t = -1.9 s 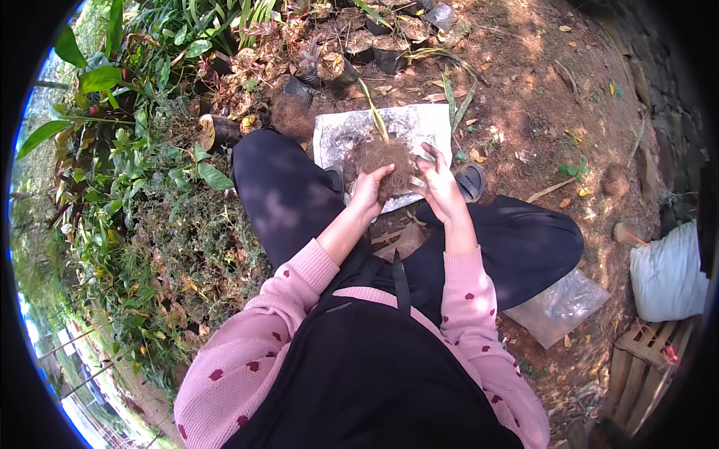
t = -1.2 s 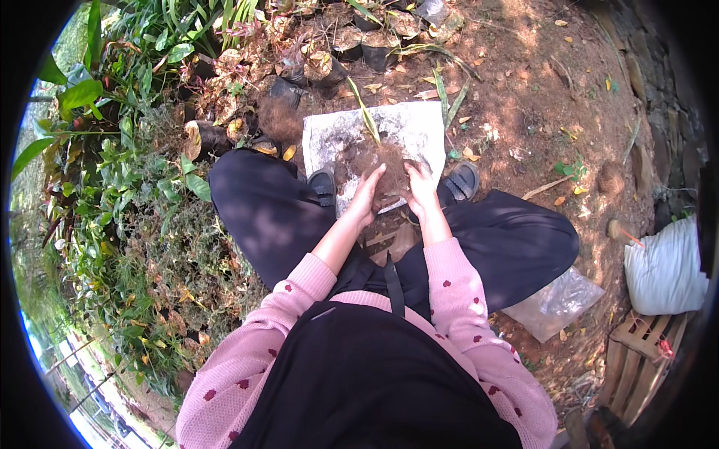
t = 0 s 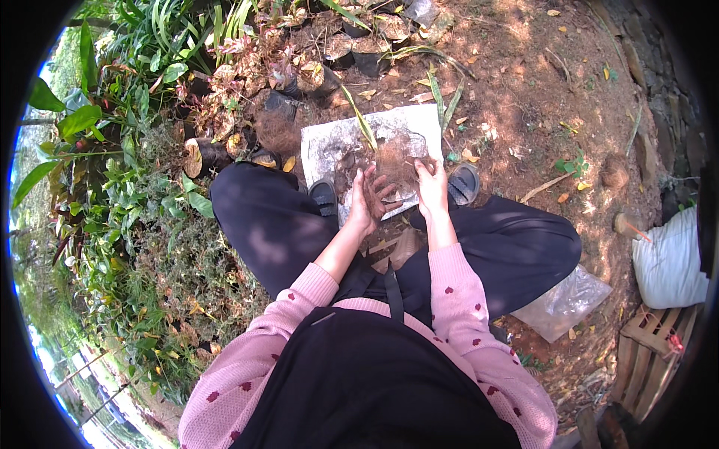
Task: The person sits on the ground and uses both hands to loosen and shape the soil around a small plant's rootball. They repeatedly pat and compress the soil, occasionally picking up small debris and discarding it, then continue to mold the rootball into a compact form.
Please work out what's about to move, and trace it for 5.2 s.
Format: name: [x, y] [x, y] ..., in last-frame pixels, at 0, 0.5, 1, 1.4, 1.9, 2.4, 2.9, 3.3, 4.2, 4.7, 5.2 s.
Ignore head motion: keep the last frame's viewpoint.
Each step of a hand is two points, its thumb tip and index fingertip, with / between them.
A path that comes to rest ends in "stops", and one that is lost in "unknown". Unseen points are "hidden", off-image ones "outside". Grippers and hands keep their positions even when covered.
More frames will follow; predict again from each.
clump of brown coconut fiber: [393, 172] [376, 175] [364, 179] [361, 185] [370, 183] [366, 184] [370, 180] [370, 179] [390, 176] [384, 173] [380, 175]
left hand: [357, 169]/[375, 166] [379, 183]/[371, 169] [364, 189]/[368, 185] [371, 211]/[370, 194] [364, 200]/[362, 184] [377, 206]/[378, 189] [371, 189]/[374, 179] [371, 184]/[378, 182] [399, 201]/[399, 180] [385, 187]/[392, 178] [383, 184]/[387, 179]
right hand: [414, 161]/[418, 151] [405, 171]/[427, 156] [372, 188]/[383, 176] [376, 177]/[380, 176] [402, 162]/[406, 157] [376, 182]/[384, 173] [392, 181]/[399, 163] [388, 184]/[389, 176] [402, 183]/[402, 178] [395, 187]/[404, 168] [381, 202]/[393, 169]

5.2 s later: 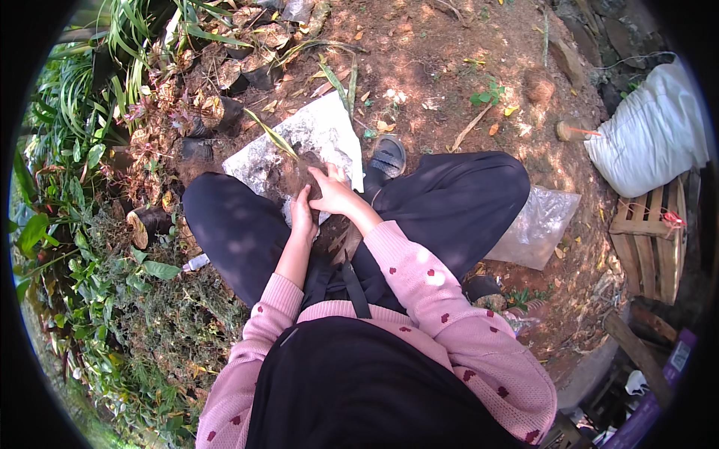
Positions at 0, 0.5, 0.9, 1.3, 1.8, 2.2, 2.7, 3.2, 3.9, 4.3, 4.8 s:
clump of brown coconut fiber: [302, 178] [303, 178] [307, 178] [299, 185] [294, 189] [288, 190] [297, 181] [290, 186] [289, 184] [285, 193] [293, 190]
left hand: [308, 186]/[310, 180] [310, 185]/[308, 177] [308, 194]/[305, 183] [290, 188]/[292, 183] [271, 194]/[271, 196] [277, 194]/[282, 192] [277, 188]/[279, 183] [287, 191]/[280, 181] [260, 190]/[284, 175] [259, 194]/[276, 175] [267, 189]/[279, 179]
right hand: [312, 203]/[312, 168] [322, 166]/[329, 155] [322, 170]/[326, 155] [304, 183]/[314, 171] [306, 167]/[308, 165] [288, 185]/[292, 176] [306, 167]/[313, 155] [297, 183]/[299, 161] [281, 216]/[274, 191] [294, 174]/[288, 165] [292, 185]/[297, 169]

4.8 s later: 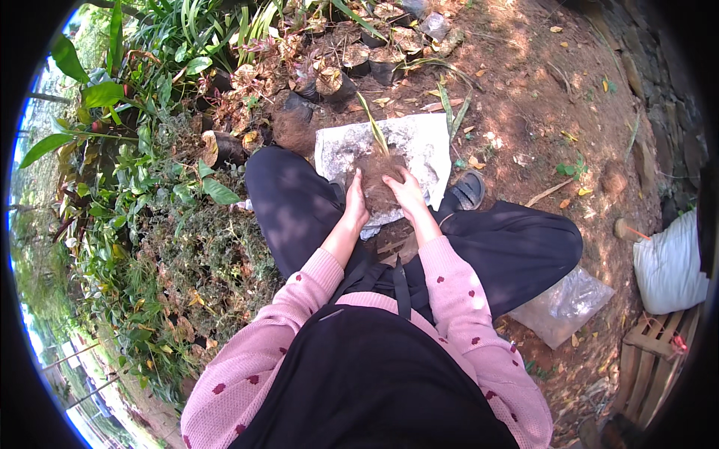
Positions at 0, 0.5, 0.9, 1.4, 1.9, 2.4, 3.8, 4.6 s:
clump of brown coconut fiber: [379, 182] [403, 173] [407, 171] [409, 171] [406, 166] [383, 159] [381, 160] [386, 167]
loose tuft of brown coconut fiber: [294, 132] [294, 132] [294, 132] [295, 136] [294, 134] [261, 83] [353, 127] hidden
left hand: [357, 169]/[369, 166] [321, 143]/[330, 135] [259, 137]/[259, 131] [286, 129]/[271, 119] [277, 128]/[270, 125] [230, 74]/[233, 72] [321, 142]/[332, 141] [366, 154]/[380, 155]
right hand: [382, 176]/[389, 165] [412, 161]/[422, 158] [419, 164]/[429, 161] [421, 170]/[429, 167] [417, 165]/[420, 162] [394, 150]/[397, 145] [409, 139]/[402, 129] [377, 196]/[376, 178]

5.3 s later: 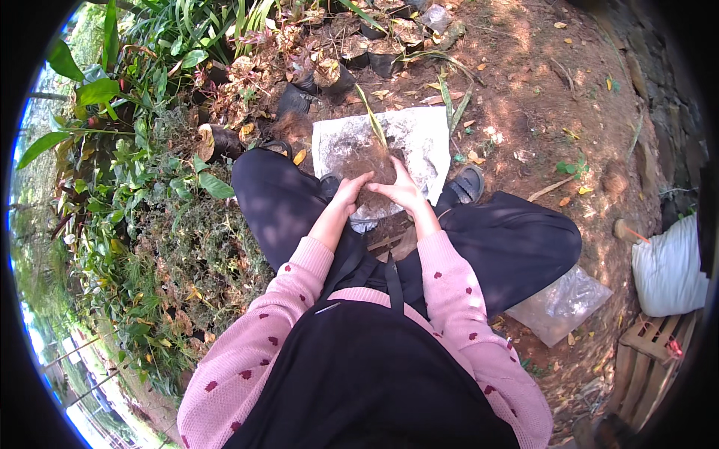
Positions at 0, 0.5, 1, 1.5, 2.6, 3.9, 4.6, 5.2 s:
clump of brown coconut fiber: [373, 172] [392, 189] [389, 175] [387, 176] [369, 169] [375, 171] [387, 172] [378, 174]
left hand: [371, 174]/[374, 174] [384, 195]/[391, 188] [386, 176]/[394, 174] [372, 172]/[386, 172] [360, 173]/[374, 172] [355, 161]/[382, 156] [366, 167]/[388, 167] [354, 170]/[369, 163]
right hand: [372, 184]/[393, 155] [414, 187]/[420, 173] [409, 171]/[417, 162] [411, 175]/[416, 147] [376, 182]/[382, 162] [370, 184]/[373, 160] [402, 166]/[414, 142] [399, 165]/[415, 156]

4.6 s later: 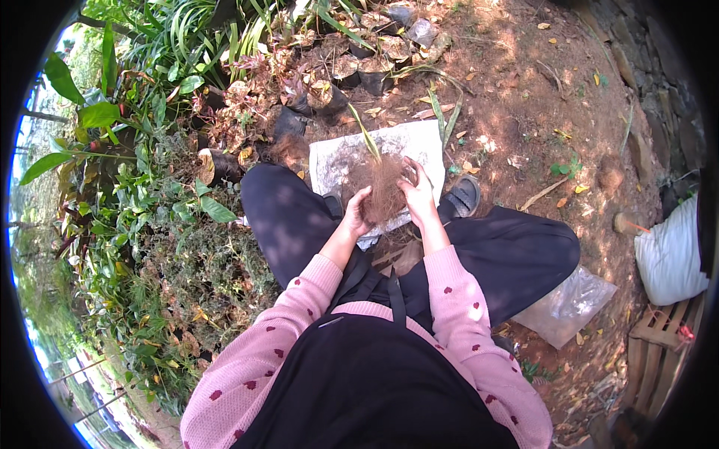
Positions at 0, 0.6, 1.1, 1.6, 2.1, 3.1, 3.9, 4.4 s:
clump of brown coconut fiber: [383, 189] [374, 191] [370, 192] [384, 188] [379, 185] [376, 184] [369, 182] [352, 177]
left hand: [362, 184]/[384, 183] [351, 188]/[365, 180] [354, 183]/[374, 180] [353, 177]/[374, 172] [357, 178]/[376, 175] [356, 184]/[372, 177] [347, 180]/[373, 173] [316, 172]/[354, 150]
right hand: [397, 181]/[408, 157] [394, 180]/[409, 171] [373, 195]/[380, 173] [421, 173]/[424, 163] [395, 179]/[404, 168] [399, 183]/[407, 172] [359, 202]/[377, 171] [392, 179]/[396, 142]

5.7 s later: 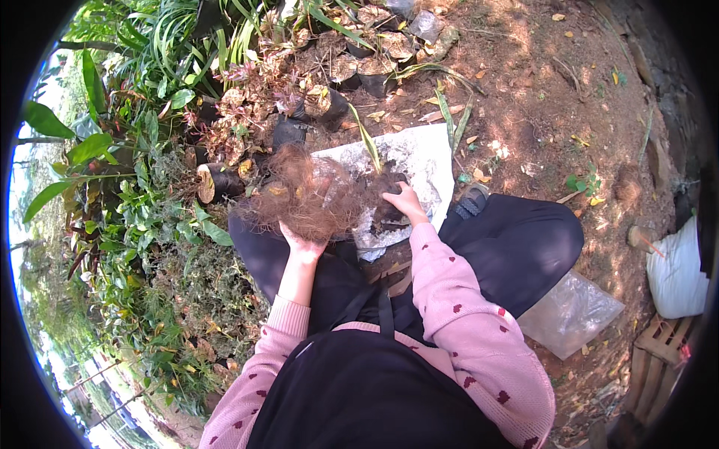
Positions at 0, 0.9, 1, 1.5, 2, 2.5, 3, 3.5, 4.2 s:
snake plant with soil root ball: [381, 177] [394, 185] [406, 176] [391, 186] [366, 191] [384, 183] [397, 175] [493, 265] [476, 219]
clump of brown coconut fiber: [308, 196] [374, 219] [381, 217] [374, 217] [399, 212] [398, 209] [393, 213] [464, 284] [458, 259]
left hand: [280, 198]/[314, 175] [353, 202]/[391, 192] [353, 201]/[396, 192] [348, 201]/[390, 186] [341, 202]/[388, 187] [380, 196]/[387, 180] [371, 196]/[389, 173] [473, 262]/[486, 271] [456, 218]/[471, 220]
right hand: [383, 194]/[398, 182] [406, 223]/[421, 193] [418, 220]/[432, 188] [399, 231]/[419, 196] [470, 195]/[473, 174] [419, 211]/[408, 189] [390, 243]/[397, 212] [445, 297]/[463, 284] [467, 314]/[503, 283]

